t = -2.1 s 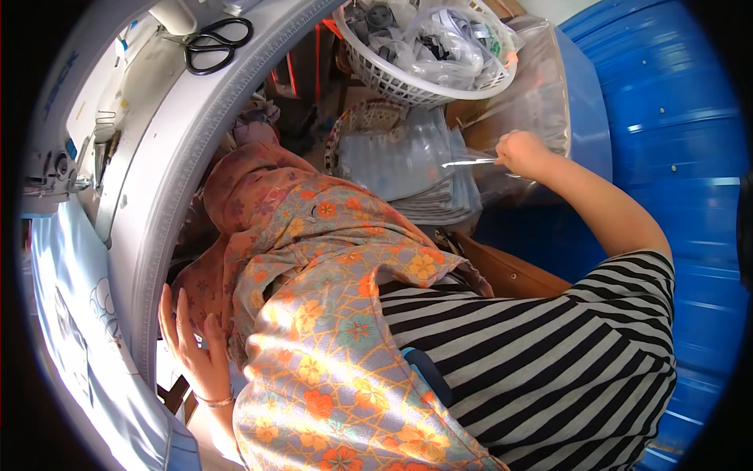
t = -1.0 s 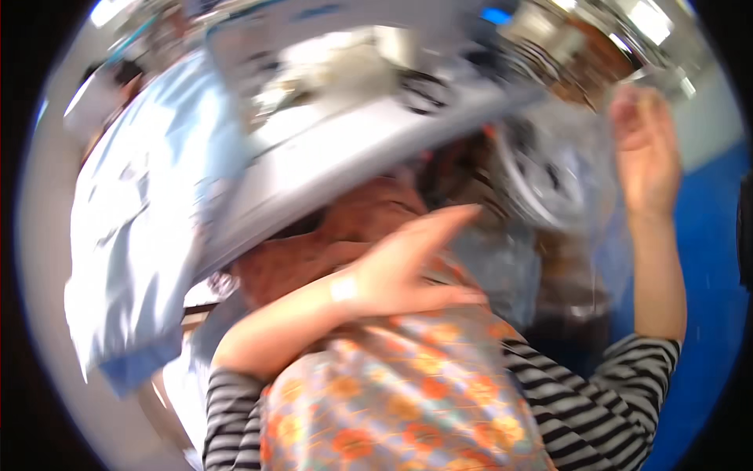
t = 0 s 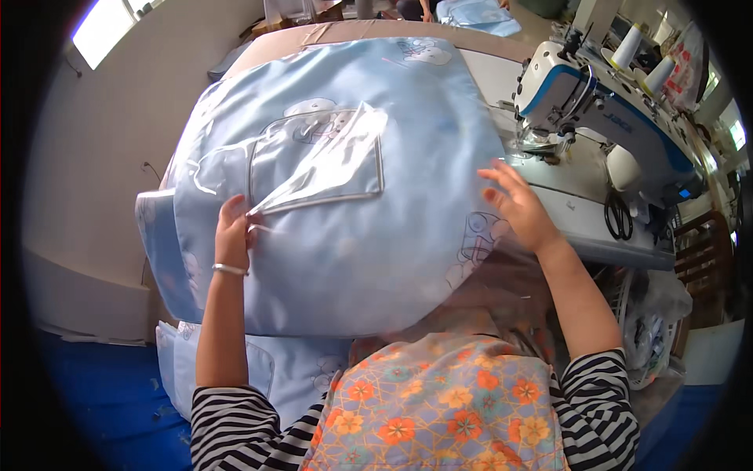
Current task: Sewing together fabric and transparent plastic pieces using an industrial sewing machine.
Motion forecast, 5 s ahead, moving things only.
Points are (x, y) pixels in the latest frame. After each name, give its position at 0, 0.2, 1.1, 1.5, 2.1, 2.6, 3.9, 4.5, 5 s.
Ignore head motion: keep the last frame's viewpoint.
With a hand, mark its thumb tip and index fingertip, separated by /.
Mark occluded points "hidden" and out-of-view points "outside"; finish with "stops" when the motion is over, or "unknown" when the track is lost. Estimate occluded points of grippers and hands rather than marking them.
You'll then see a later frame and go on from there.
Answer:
transparent plastic sheet: (353, 200) (336, 208) (341, 176) (348, 164) (357, 145) (362, 152) (363, 227) (360, 239) (371, 235)
light blue printed fabric piece: (335, 188) (335, 188) (338, 172) (338, 169) (341, 174) (348, 184) (346, 226) (346, 240) (354, 237)
left hand: (241, 209)/(238, 191) (176, 212)/(167, 191) (343, 83)/(319, 74) (359, 61)/(357, 59) (389, 51)/(381, 47) (388, 49)/(378, 46) (486, 139)/(476, 134) (481, 132)/(470, 127) (495, 148)/(499, 136)
right hand: (479, 199)/(485, 171) (481, 193)/(491, 166) (432, 177)/(423, 155) (432, 194)/(418, 180) (486, 143)/(470, 132) (465, 146)/(454, 139) (515, 210)/(507, 199) (513, 224)/(500, 206) (513, 228)/(500, 210)

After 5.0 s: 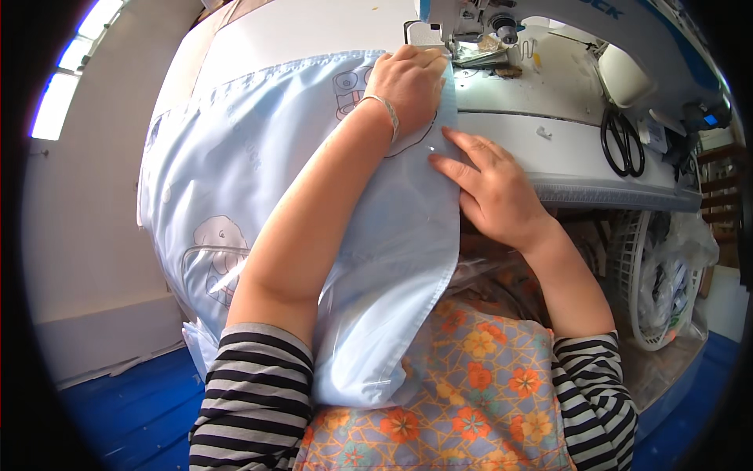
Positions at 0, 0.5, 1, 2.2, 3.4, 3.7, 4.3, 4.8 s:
transparent plastic sheet: (294, 218) (306, 227) (314, 223) (319, 169) (311, 161) (321, 162) (345, 145) (355, 140)
light blue printed fabric piece: (294, 218) (305, 226) (313, 223) (317, 173) (311, 158) (320, 158) (322, 137) (313, 142)
left hand: (436, 78)/(441, 62) (449, 88)/(455, 72) (437, 84)/(444, 66) (456, 116)/(455, 91) (460, 128)/(462, 89) (467, 139)/(470, 102) (441, 162)/(452, 113) (420, 152)/(428, 143)
right hand: (464, 178)/(439, 158) (474, 188)/(454, 172) (486, 171)/(476, 151) (480, 184)/(468, 173) (494, 208)/(469, 178) (491, 231)/(472, 206) (542, 223)/(542, 210) (655, 241)/(658, 242)

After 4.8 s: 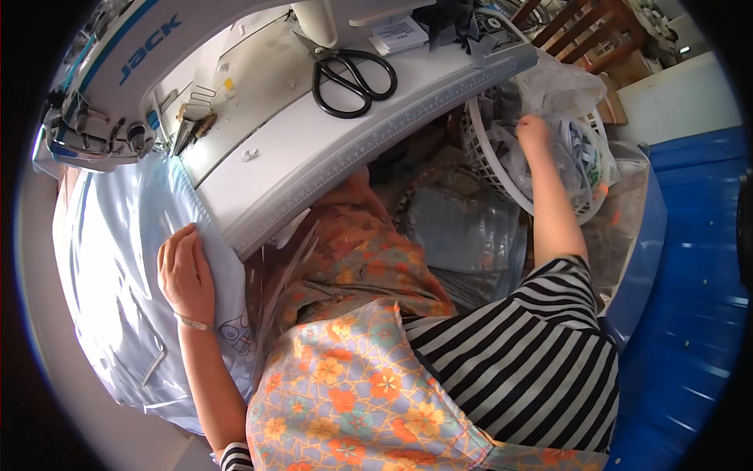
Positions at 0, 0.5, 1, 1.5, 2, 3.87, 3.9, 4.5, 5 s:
transparent plastic sheet: (147, 277) (142, 287) (140, 292) (142, 297) (151, 295) (150, 277) (148, 277) (142, 292) (151, 325)
light blue printed fabric piece: (141, 277) (141, 277) (141, 277) (141, 277) (141, 277) (139, 278) (137, 278) (126, 285) (131, 318)
gray fabric strap: (527, 121) (232, 71) (179, 182) hidden hidden (137, 216) (136, 216) (127, 210) (122, 240)
left hand: (192, 245)/(193, 233) (142, 207)/(151, 204) (165, 223)/(173, 225) (168, 185)/(170, 170) (182, 179)/(185, 160) (148, 274)/(130, 252) (147, 272)/(129, 249) (132, 223)/(120, 193) (192, 260)/(174, 215)
right hand: (518, 121)/(523, 119) (257, 107)/(259, 102) (210, 248)/(196, 225) (179, 241)/(170, 221) (199, 238)/(184, 214) (207, 218)/(206, 209) (207, 222)/(205, 213) (167, 230)/(169, 218) (189, 309)/(183, 288)

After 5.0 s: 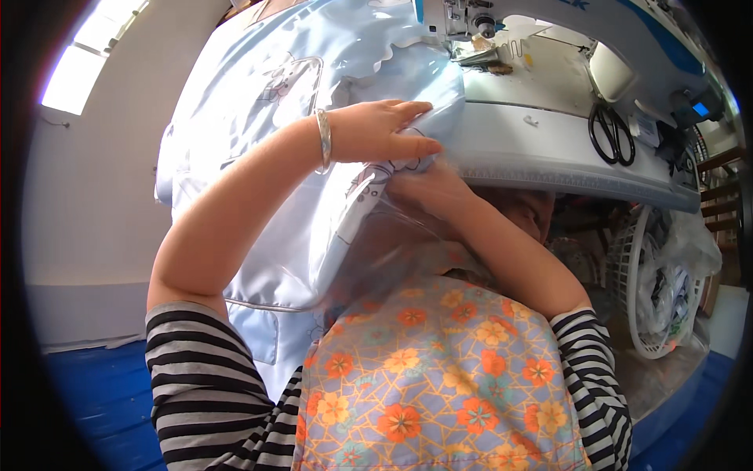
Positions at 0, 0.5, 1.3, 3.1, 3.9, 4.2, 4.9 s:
transparent plastic sheet: (312, 159) (325, 156) (337, 142) (339, 134) (330, 132) (320, 145) (329, 135)
light blue printed fabric piece: (300, 135) (319, 145) (334, 134) (331, 121) (305, 121) (287, 144) (311, 128)
left hand: (429, 146)/(416, 103) (429, 177)/(422, 109) (437, 180)/(466, 140) (443, 170)/(463, 124) (312, 227)/(302, 201) (258, 142)/(265, 125) (468, 152)/(468, 94)
right hand: (375, 179)/(371, 160) (429, 238)/(421, 227) (423, 239)/(415, 227) (424, 232)/(419, 216) (473, 189)/(449, 183) (449, 191)/(444, 198) (411, 201)/(398, 185)

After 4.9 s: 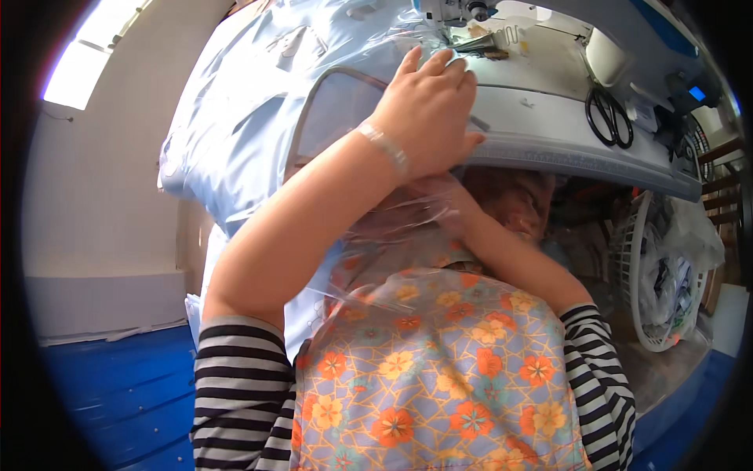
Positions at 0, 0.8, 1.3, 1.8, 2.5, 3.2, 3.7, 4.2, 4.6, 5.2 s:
transparent plastic sheet: (329, 118) (342, 109) (332, 94) (347, 72) (338, 78) (340, 73) (345, 67) (346, 61) (333, 61) (254, 107)
light blue printed fabric piece: (312, 112) (331, 109) (322, 95) (339, 89) (330, 99) (331, 94) (340, 90) (341, 85) (327, 89) (290, 148)
left hand: (464, 132)/(462, 76) (447, 155)/(458, 106) (440, 102)/(451, 74) (440, 99)/(456, 70) (434, 95)/(457, 60) (427, 85)/(449, 61) (427, 85)/(447, 61) (424, 84)/(449, 64) (431, 100)/(452, 75) (387, 182)/(340, 132)
right hand: (410, 183)/(397, 169) (418, 194)/(408, 195) (416, 208)/(402, 193) (480, 163)/(457, 163) (470, 148)/(450, 149) (470, 138)/(447, 138) (468, 138)/(445, 140) (469, 133)/(447, 134) (476, 129)/(452, 123) (393, 98)/(397, 91)

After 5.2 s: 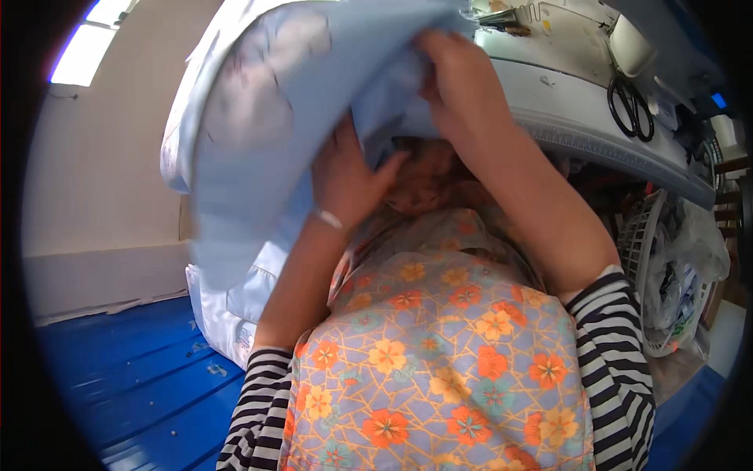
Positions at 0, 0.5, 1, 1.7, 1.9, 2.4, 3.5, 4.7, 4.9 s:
transparent plastic sheet: (259, 71) (265, 13) outside (313, 20) (335, 34) (334, 32) (346, 21) stops
light blue printed fabric piece: (294, 112) (277, 72) (302, 100) (336, 151) (343, 145) (362, 125) (362, 71) (354, 79) (354, 79)
left hand: (396, 153)/(349, 97) (357, 68)/(370, 58) (419, 109)/(417, 113) (429, 65)/outside (390, 90)/(396, 86) (469, 53)/(465, 24) (436, 52)/(445, 32) (421, 47)/(430, 32) (440, 40)/(451, 22)
right hand: (407, 63)/(411, 57) (389, 129)/(375, 93) (362, 213)/(353, 201) (488, 172)/(494, 176) (486, 185)/(479, 177) (514, 162)/(500, 162) (598, 186)/(598, 170) (672, 251)/(676, 253) (684, 240)/(685, 236)

